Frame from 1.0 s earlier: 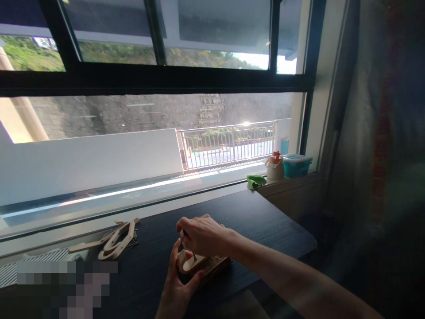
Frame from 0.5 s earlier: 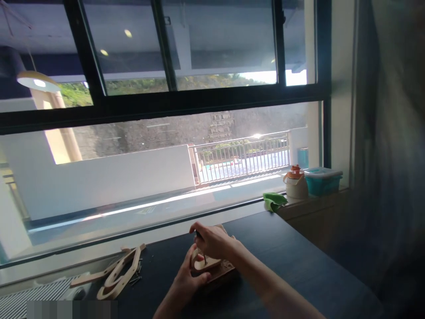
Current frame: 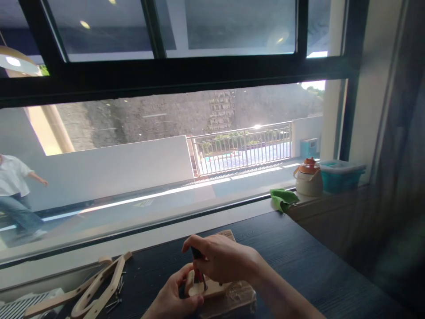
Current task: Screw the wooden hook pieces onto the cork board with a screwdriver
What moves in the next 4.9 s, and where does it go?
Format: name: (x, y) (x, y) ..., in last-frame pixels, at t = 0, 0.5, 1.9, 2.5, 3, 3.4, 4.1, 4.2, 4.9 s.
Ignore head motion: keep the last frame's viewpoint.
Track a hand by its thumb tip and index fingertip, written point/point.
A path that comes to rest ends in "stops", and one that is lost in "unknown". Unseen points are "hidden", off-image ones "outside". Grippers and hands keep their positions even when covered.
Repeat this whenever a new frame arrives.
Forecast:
cork board: (227, 285) (227, 286) (225, 287) (224, 290) (226, 291) (225, 288) (225, 288) (224, 289) (215, 286)
left hand: (202, 300)/(207, 274) (205, 304)/(207, 275) (205, 300)/(204, 285) (206, 299)/(202, 288) (205, 298)/(204, 286) (205, 298)/(205, 284) (205, 305)/(206, 277) (203, 296)/(202, 265) (204, 292)/(201, 264)
right hand: (197, 264)/(185, 251) (196, 264)/(186, 255) (194, 254)/(185, 252) (194, 254)/(184, 253) (197, 254)/(184, 250) (196, 249)/(191, 246) (196, 250)/(190, 248) stops

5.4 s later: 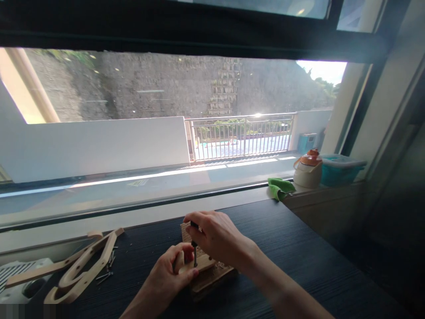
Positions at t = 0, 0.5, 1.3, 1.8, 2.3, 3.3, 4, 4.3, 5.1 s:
left hand: (196, 269)/(195, 251) (198, 269)/(198, 254) (197, 270)/(194, 263) (197, 270)/(193, 264) (196, 270)/(193, 262) (196, 271)/(193, 263) (196, 271)/(194, 262) (196, 270)/(192, 266) (196, 270)/(194, 262)
right hand: (189, 228)/(183, 223) (187, 231)/(181, 222) (182, 237)/(184, 233) (188, 227)/(193, 230) (189, 223)/(197, 227) (185, 230)/(192, 236) (190, 224)/(197, 229) (186, 236)/(189, 241) (190, 223)/(197, 227)

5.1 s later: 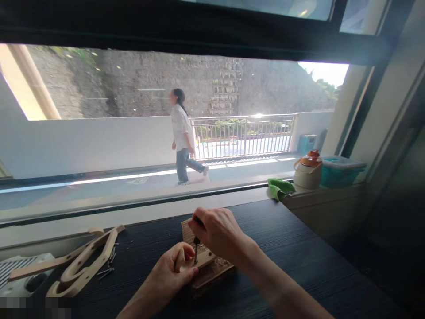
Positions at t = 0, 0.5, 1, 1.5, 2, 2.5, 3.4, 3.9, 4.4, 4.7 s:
right hand: (192, 221)/(198, 225) (185, 233)/(187, 233) (185, 235)/(188, 238) (189, 226)/(196, 230) (186, 226)/(197, 225) (184, 230)/(188, 228) (191, 220)/(193, 220) (190, 226)/(188, 221) (184, 236)/(179, 231) (190, 229)/(191, 223)

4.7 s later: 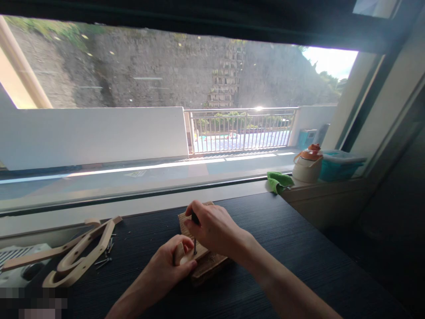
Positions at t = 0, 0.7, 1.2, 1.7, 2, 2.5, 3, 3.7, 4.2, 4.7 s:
right hand: (188, 221)/(189, 215) (186, 222)/(182, 213) (188, 220)/(188, 212) (189, 221)/(187, 214) (184, 223)/(189, 217) (187, 229)/(180, 221) (187, 225)/(185, 215) (186, 228)/(181, 218) (186, 221)/(192, 215) (188, 220)/(190, 211)

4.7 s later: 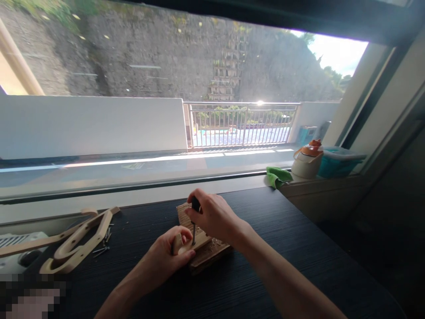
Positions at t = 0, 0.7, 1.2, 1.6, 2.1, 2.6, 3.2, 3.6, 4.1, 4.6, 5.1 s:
black-handled screwdriver: (195, 216) (192, 216) (192, 215) (198, 212) (200, 208) (200, 209) (193, 217) (193, 218) (194, 217) (194, 217) (191, 220)
right hand: (186, 211)/(189, 203) (184, 215)/(185, 204) (184, 213)/(185, 204) (192, 206)/(190, 199) (194, 206)/(192, 201) (195, 204)/(195, 202) (186, 215)/(183, 209) (185, 216)/(184, 211) (187, 215)/(185, 209) (185, 218)/(187, 208) (185, 218)/(182, 213)

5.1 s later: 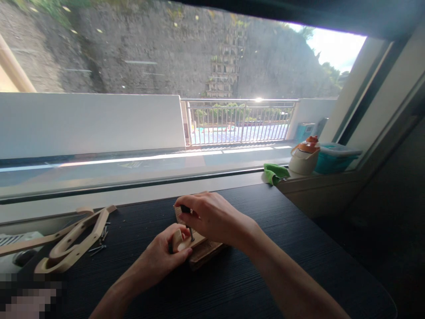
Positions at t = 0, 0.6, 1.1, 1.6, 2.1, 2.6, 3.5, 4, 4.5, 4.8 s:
right hand: (181, 216)/(177, 211) (181, 210)/(181, 206) (181, 210)/(182, 211) (178, 208)/(182, 212) (179, 213)/(186, 220) (179, 211)/(185, 217) (178, 206)/(187, 211) (178, 212)/(181, 211) (175, 218)/(178, 216) (179, 208)/(190, 207)

